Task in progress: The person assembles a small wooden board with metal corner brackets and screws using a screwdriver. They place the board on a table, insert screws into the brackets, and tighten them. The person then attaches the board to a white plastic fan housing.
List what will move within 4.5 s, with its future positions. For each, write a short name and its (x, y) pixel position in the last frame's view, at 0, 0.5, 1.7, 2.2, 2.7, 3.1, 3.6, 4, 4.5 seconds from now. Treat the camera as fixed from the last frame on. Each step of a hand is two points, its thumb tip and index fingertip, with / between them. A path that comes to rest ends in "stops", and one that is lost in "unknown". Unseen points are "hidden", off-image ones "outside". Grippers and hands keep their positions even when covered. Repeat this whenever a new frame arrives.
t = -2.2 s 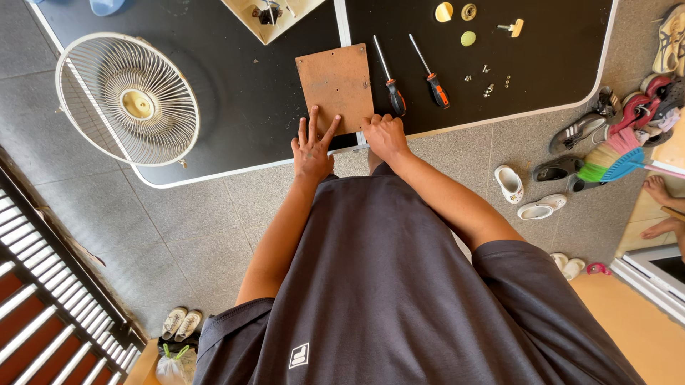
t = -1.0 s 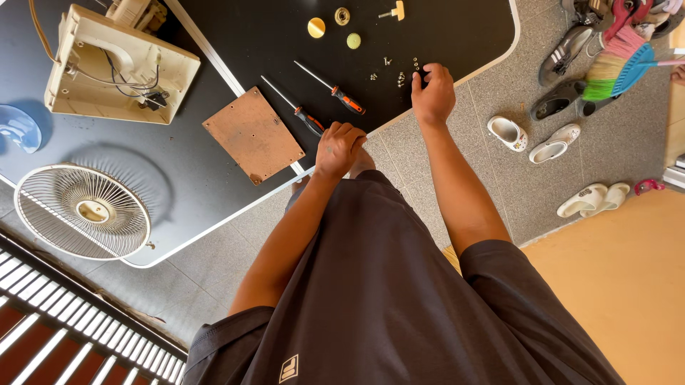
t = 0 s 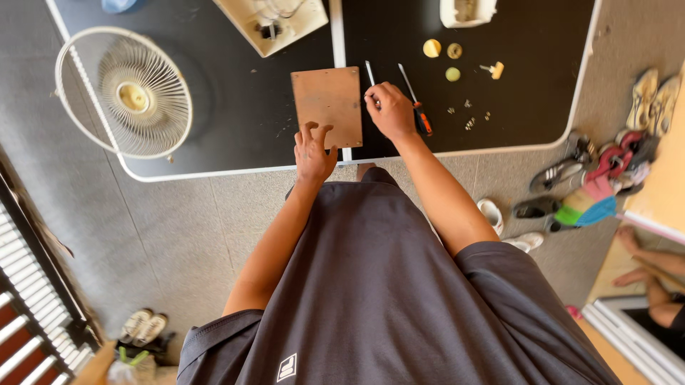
small metal nut: (369, 96) (352, 75) hidden hidden hidden hidden hidden hidden hidden
left hand: (334, 149)/(330, 126) (299, 174)/(293, 136) stops
right hand: (367, 96)/(369, 96) (352, 75)/(354, 76) (352, 69)/(367, 76) (354, 73)/(365, 72) (360, 74)/(364, 71) (357, 68)/(366, 73) (362, 74)/(365, 69) (357, 67)/(366, 70) (360, 71)/(362, 64)

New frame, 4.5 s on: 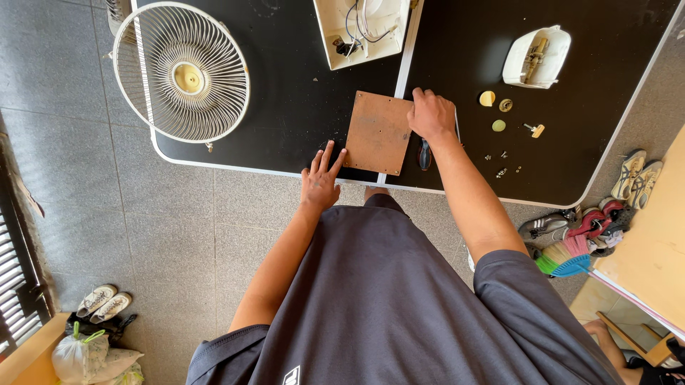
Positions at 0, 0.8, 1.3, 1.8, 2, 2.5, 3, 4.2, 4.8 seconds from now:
right hand: (418, 105)/(421, 99) (418, 104)/(422, 110) (418, 114)/(424, 108) (420, 112)/(422, 96) (420, 111)/(424, 96) (423, 114)/(424, 112) (421, 113)/(424, 114) (420, 118)/(424, 127) (426, 115)/(425, 109)

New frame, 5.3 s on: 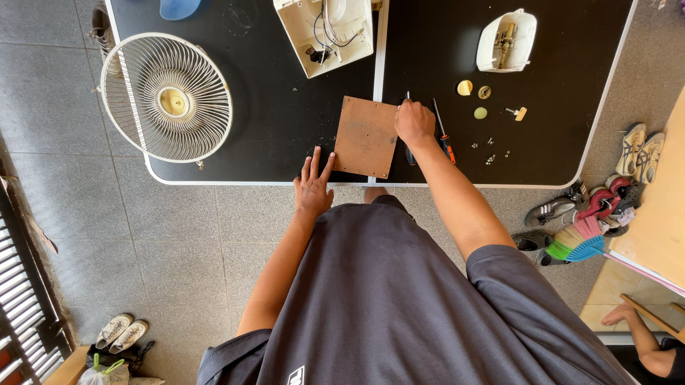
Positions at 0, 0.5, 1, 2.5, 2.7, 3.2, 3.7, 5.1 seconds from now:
brown square wooden board: (366, 137) (366, 137) (366, 137) (363, 119) (357, 114) (373, 106) stops
small metal nut: hidden hidden hidden (465, 144) (401, 145) (345, 148) stops
left hand: (328, 193)/(331, 152) (328, 192)/(333, 152) (333, 187)/(334, 150) (351, 162)/(344, 134) (344, 161)/(336, 128) (333, 177)/(331, 144) (339, 183)/(337, 148) (339, 185)/(338, 149)
right hand: (399, 106)/(406, 113) (406, 114)/(407, 110) (439, 101)/(442, 112) (463, 142)/(467, 143) (400, 147)/(403, 145) (346, 149)/(349, 148) stops

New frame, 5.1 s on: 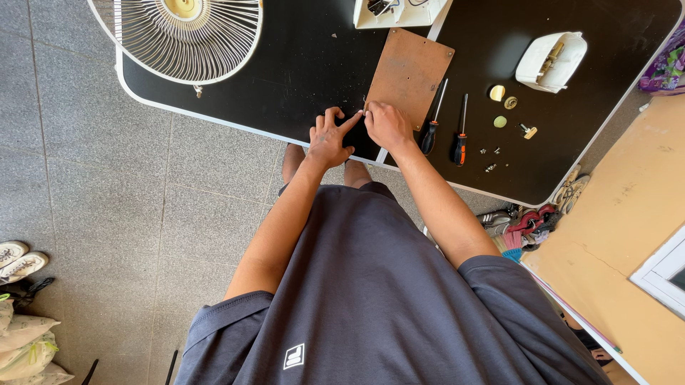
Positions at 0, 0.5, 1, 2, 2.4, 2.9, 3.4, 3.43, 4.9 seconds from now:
small metal nut: hidden hidden hidden hidden hidden hidden (511, 165) (511, 165) (384, 50)
left hand: (350, 152)/(360, 113) (347, 143)/(349, 100) (346, 141)/(348, 102) (346, 140)/(347, 101) (347, 142)/(348, 102) (351, 141)/(350, 101) (352, 139)/(354, 96) (351, 139)/(354, 96) (339, 153)/(371, 128)
right hand: (369, 112)/(373, 113) (370, 112)/(371, 110) (375, 111)/(377, 110) (373, 112)/(374, 110) (371, 112)/(373, 114) (453, 129)/(454, 143) (507, 169)/(515, 171) (508, 168)/(515, 171) (386, 56)/(388, 56)

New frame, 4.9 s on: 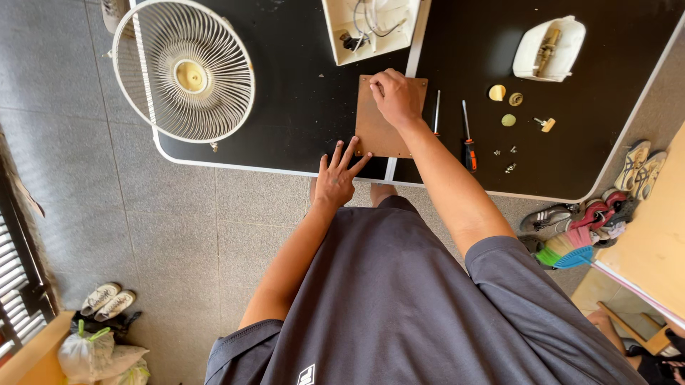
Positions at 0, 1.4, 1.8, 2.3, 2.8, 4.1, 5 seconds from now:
left hand: (344, 179)/(371, 152) (341, 185)/(357, 150) (342, 185)/(358, 150) (341, 186)/(358, 150) (342, 186)/(358, 150) (343, 180)/(353, 145) (342, 179)/(352, 144)

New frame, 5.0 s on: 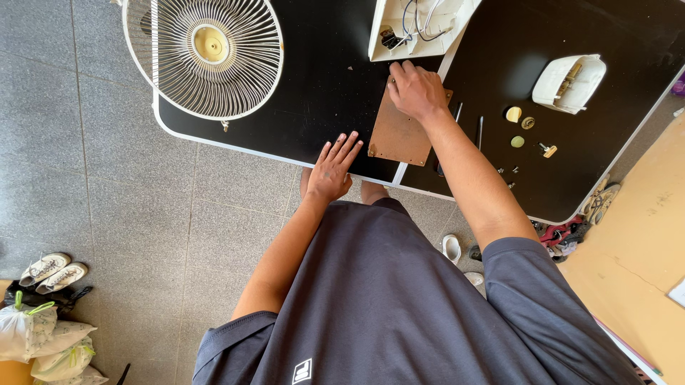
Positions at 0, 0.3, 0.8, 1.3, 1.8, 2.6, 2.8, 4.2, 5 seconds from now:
brown square wooden board: (408, 121) (408, 121) (408, 121) (415, 120) (436, 118) (425, 132) (412, 134) stops
screwdriver with mostly black handle: (458, 115) (458, 115) (458, 115) (458, 115) (458, 115) (458, 115) (458, 115) (487, 166) (461, 200)
left hand: (345, 175)/(359, 140) (345, 173)/(359, 140) (346, 173)/(360, 141) (379, 144)/(376, 131) (389, 133)/(394, 114) (391, 129)/(388, 104) (376, 143)/(380, 107) (381, 169)/(410, 147) (385, 166)/(414, 143)
right hand: (394, 83)/(399, 75) (392, 82)/(400, 78) (434, 90)/(436, 93) (436, 142)/(443, 132) (456, 139)/(461, 129) (473, 137)/(453, 129) (448, 144)/(438, 132) (478, 165)/(488, 164) (453, 200)/(460, 195)

